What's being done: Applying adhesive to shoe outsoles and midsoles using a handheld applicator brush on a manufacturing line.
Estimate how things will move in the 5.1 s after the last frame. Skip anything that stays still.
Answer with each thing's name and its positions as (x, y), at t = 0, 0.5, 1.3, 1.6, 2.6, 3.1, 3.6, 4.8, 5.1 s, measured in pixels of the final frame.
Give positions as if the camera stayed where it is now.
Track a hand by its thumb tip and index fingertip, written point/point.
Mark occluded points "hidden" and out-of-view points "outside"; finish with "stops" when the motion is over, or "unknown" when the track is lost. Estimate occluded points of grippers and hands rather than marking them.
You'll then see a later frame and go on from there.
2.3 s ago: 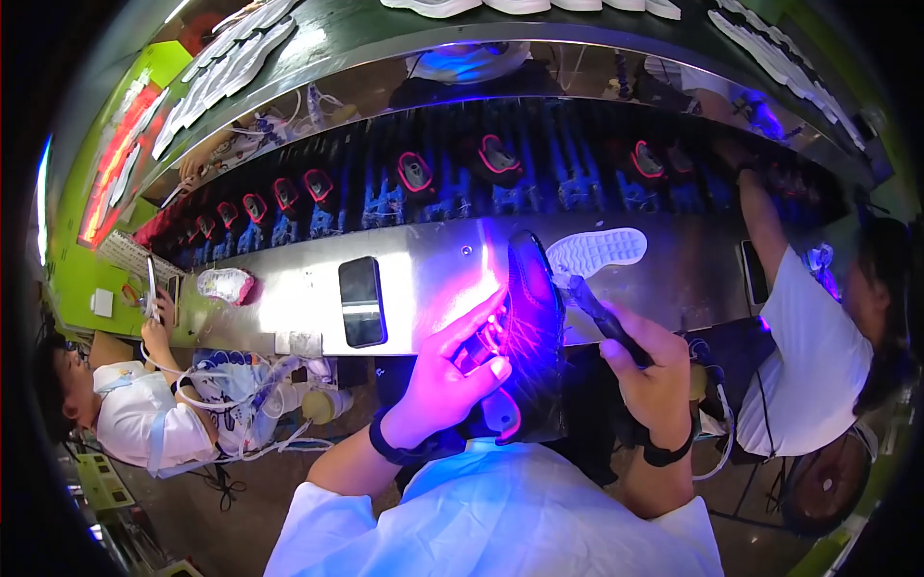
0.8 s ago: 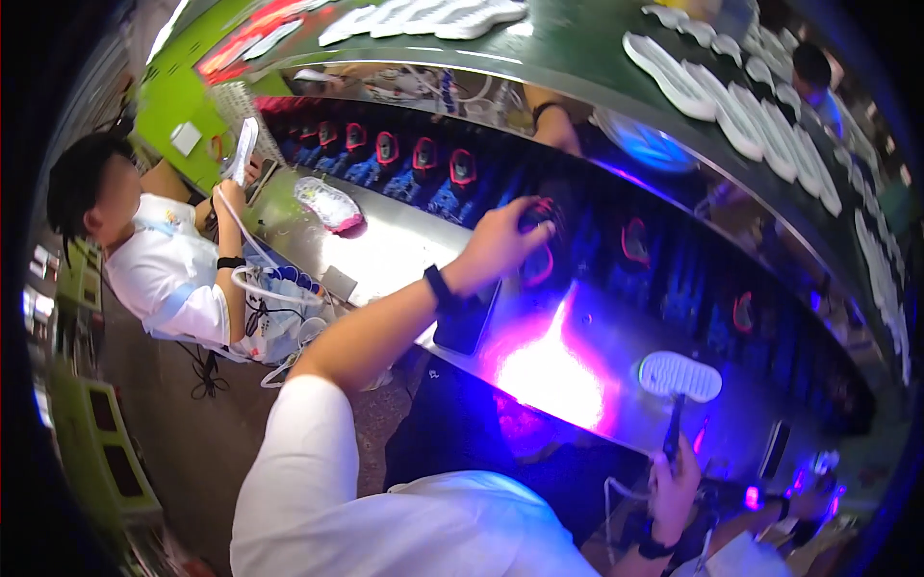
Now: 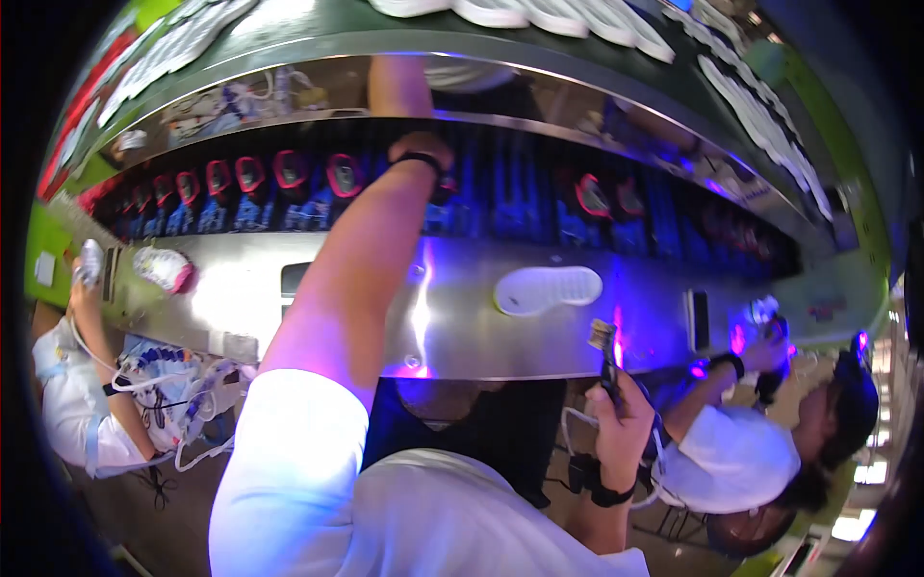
adhesive applicator brush: (608, 364) (604, 390) (550, 397) (563, 393) (566, 430) (573, 413) (587, 384) (560, 387) (586, 420)
black shoe upper with red trim: (445, 173) (466, 307) (480, 446) (502, 433) (489, 404) (487, 418) (521, 406) (515, 415) (536, 397)
left hand: (439, 151)/(431, 150) (455, 339)/(449, 283) (449, 445)/(476, 444) (469, 440)/(502, 441) (453, 407)/(480, 367) (447, 427)/(472, 384) (498, 449)/(509, 392) (503, 418)/(506, 400) (527, 398)/(524, 370)
right hand: (594, 393)/(604, 371) (598, 411)/(605, 390) (548, 422)/(551, 393) (563, 421)/(563, 393) (557, 450)/(555, 431) (577, 431)/(578, 406) (581, 408)/(582, 385) (565, 409)/(566, 388) (586, 437)/(583, 418)

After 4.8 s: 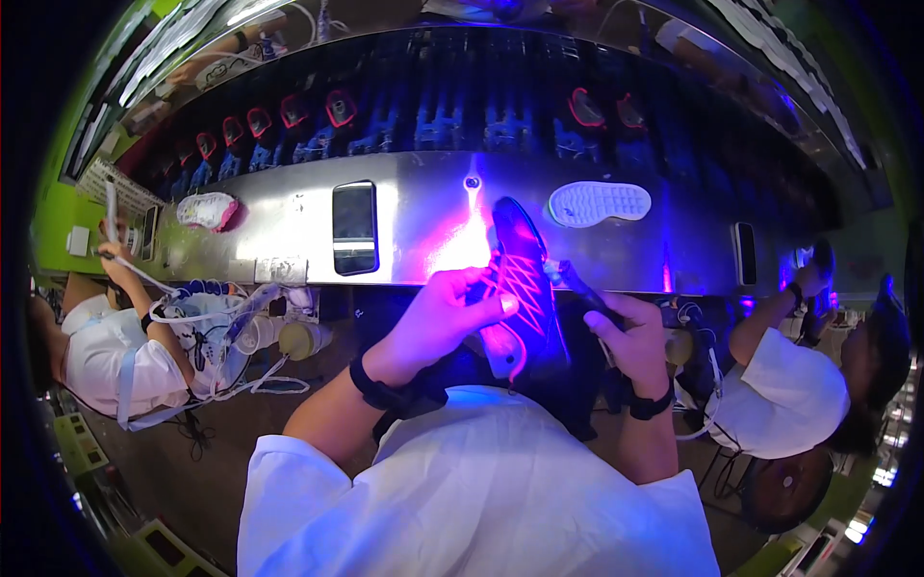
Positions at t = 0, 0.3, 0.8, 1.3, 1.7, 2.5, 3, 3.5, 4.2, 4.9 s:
adhesive applicator brush: (585, 293) (615, 336) (608, 312) (588, 291) (596, 318) (580, 302) (625, 267) (640, 266) (634, 229) (631, 231)
black shoe upper with red trim: (521, 293) (538, 270) (501, 282) (497, 300) (518, 301) (505, 245) (437, 132) (379, 79) (375, 93) (375, 93)
left hand: (514, 309)/(521, 295) (539, 283)/(539, 259) (480, 261)/(498, 271) (447, 281)/(492, 299) (470, 288)/(529, 320) (492, 297)/(493, 211) (447, 111)/(429, 105) (416, 64)/(412, 57) (434, 245)/(444, 252) (566, 227)/(570, 228)
right hand: (590, 317)/(591, 295) (614, 354)/(611, 333) (619, 338)/(619, 310) (591, 312)/(589, 279) (589, 338)/(591, 310) (573, 321)/(580, 291) (620, 303)/(624, 277) (634, 296)/(637, 276) (627, 257)/(630, 239) (623, 253)/(628, 234)

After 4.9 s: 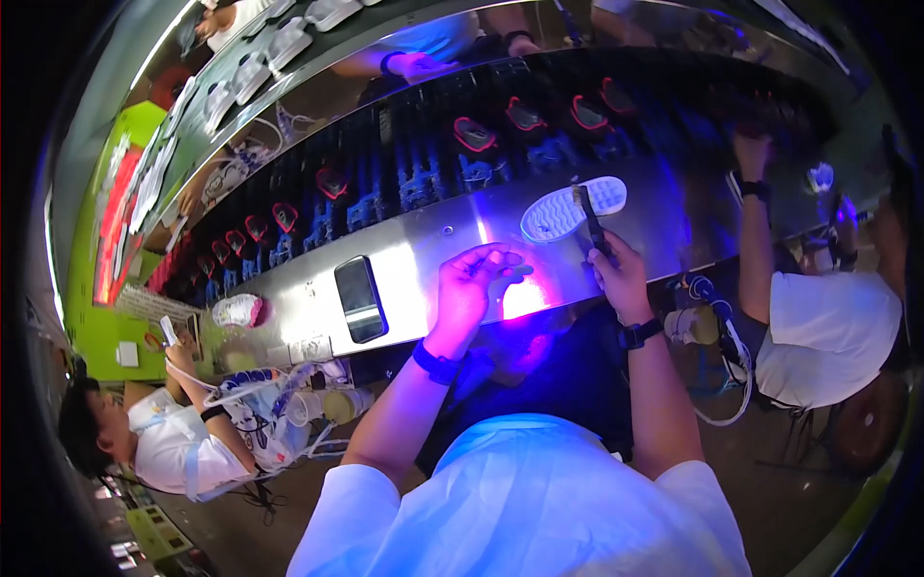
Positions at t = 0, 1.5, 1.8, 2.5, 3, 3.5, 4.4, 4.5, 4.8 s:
adhesive applicator brush: (593, 226) (597, 234) (594, 236) (594, 237) (604, 242) (578, 279) (609, 304) (619, 316) (616, 325)
black shoe upper with red trim: (474, 134) (474, 134) (463, 140) (500, 122) (497, 238) (496, 353) (539, 301) (537, 298) (528, 303)
left hand: (502, 252)/(511, 250) (450, 128)/(439, 134) (457, 131)/(445, 144) (515, 113)/(498, 118) (511, 267)/(495, 237) (499, 351)/(506, 342) (525, 314)/(547, 296) (523, 313)/(539, 286) (516, 314)/(523, 278)
right hand: (592, 251)/(593, 229) (594, 263)/(594, 238) (593, 265)/(594, 242) (594, 263)/(596, 242) (607, 273)/(605, 249) (587, 303)/(584, 273) (618, 323)/(610, 303) (623, 337)/(616, 316) (617, 345)/(607, 327)

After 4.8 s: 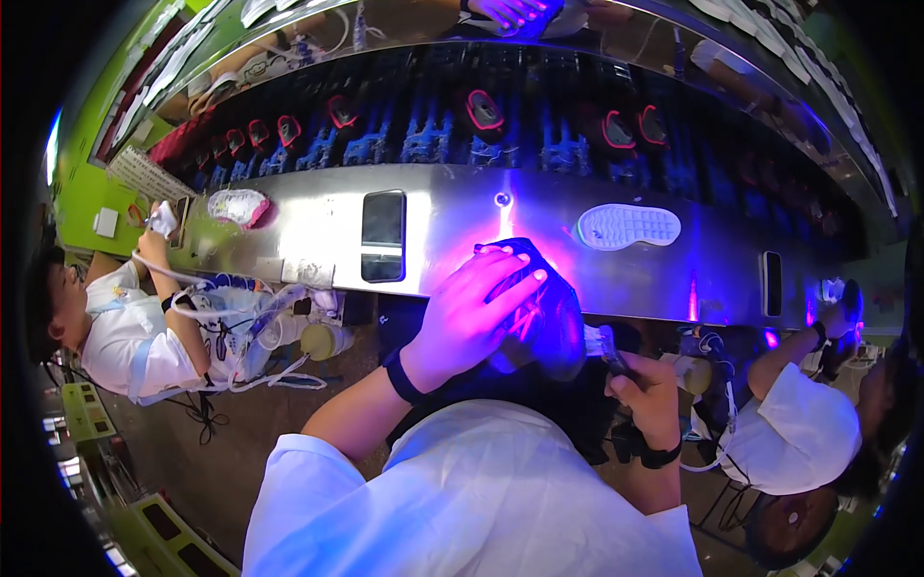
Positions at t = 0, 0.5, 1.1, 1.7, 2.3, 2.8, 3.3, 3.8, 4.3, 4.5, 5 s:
adhesive applicator brush: (614, 358) (612, 349) (614, 295) (604, 344) (620, 356) (640, 345) (620, 330) (618, 313) (627, 342) (617, 288) (658, 293)
black shoe upper with red trim: (543, 307) (525, 313) (542, 307) (537, 322) (543, 293) (553, 284) (519, 296) (528, 303) (542, 324) (541, 294) (499, 136)
left hand: (516, 310)/(541, 275) (494, 320)/(505, 276) (529, 363)/(534, 307) (541, 345)/(549, 320) (558, 312)/(546, 275) (563, 291)/(553, 265) (501, 276)/(523, 291) (492, 282)/(533, 297) (515, 288)/(557, 304) (521, 292)/(548, 265) (512, 118)/(490, 117)
right hand: (609, 380)/(603, 356) (613, 377)/(618, 348) (611, 322)/(613, 294) (600, 362)/(603, 337) (621, 376)/(620, 353) (640, 365)/(639, 343) (621, 361)/(623, 330) (622, 333)/(619, 300) (613, 356)/(619, 324) (611, 319)/(622, 292) (647, 323)/(649, 298)

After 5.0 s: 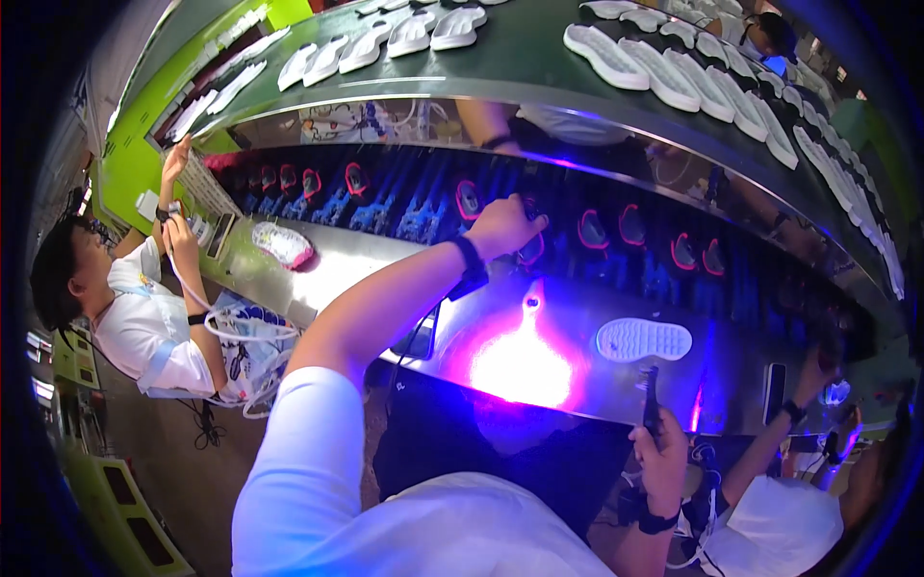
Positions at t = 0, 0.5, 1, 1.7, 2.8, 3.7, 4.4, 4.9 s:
adhesive applicator brush: (651, 404) (656, 396) (648, 395) (678, 395) (618, 453) (621, 461) (627, 430) (637, 419)
black shoe upper with red trim: (528, 235) (512, 217) (497, 201) stops
black shoe upper with red trim: (592, 228) (592, 228) (604, 223) (644, 301) (564, 424) (567, 419) (559, 425) (582, 420)
left hand: (542, 220)/(523, 215) (591, 191)/(579, 179) (590, 200)/(573, 195) (583, 288)/(576, 270) (541, 420)/(569, 417) (538, 409)/(566, 379) (526, 460)/(553, 418) (569, 455)/(586, 420)
right hand: (636, 431)/(642, 407) (645, 418)/(653, 398) (638, 414)/(645, 396) (666, 416)/(677, 394) (613, 472)/(619, 444) (612, 482)/(613, 456) (617, 453)/(625, 425) (634, 439)/(639, 413)

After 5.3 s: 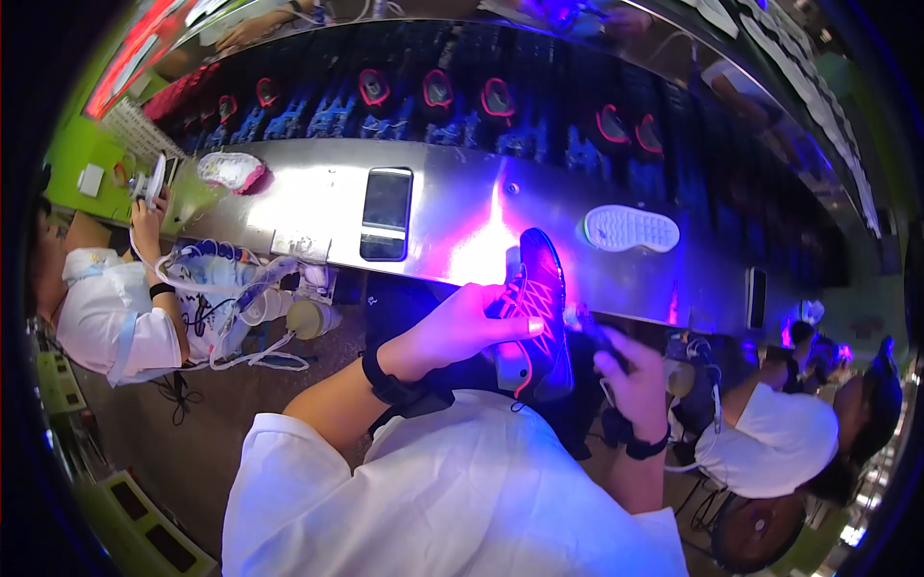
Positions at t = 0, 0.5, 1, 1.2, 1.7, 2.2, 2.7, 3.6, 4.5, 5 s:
adhesive applicator brush: (601, 339) (606, 363) (626, 351) (625, 337) (601, 307) (607, 327) (611, 318) (650, 263) (650, 274) (666, 291)
black shoe upper with red trim: (536, 316) (537, 297) (543, 285) (534, 296) (511, 302) (526, 308) (554, 224) (522, 95) stops
black shoe upper with red trim: (648, 136) (648, 136) (648, 136) (648, 136) (648, 136) (648, 136) (648, 136) (648, 136) (644, 162) (563, 234)
left hand: (537, 327)/(538, 313) (542, 311)/(540, 293) (546, 282)/(540, 266) (523, 271)/(536, 283) (479, 275)/(518, 297) (499, 297)/(551, 325) (552, 193)/(555, 192) (595, 135)/(578, 98) (620, 200)/(639, 141) (541, 262)/(535, 229)
right hand: (594, 360)/(596, 330) (605, 383)/(600, 354) (625, 372)/(629, 342) (624, 364)/(629, 332) (611, 330)/(609, 296) (595, 343)/(602, 312) (604, 345)/(611, 316) (637, 289)/(641, 276) (636, 295)/(644, 276) (655, 320)/(663, 299)

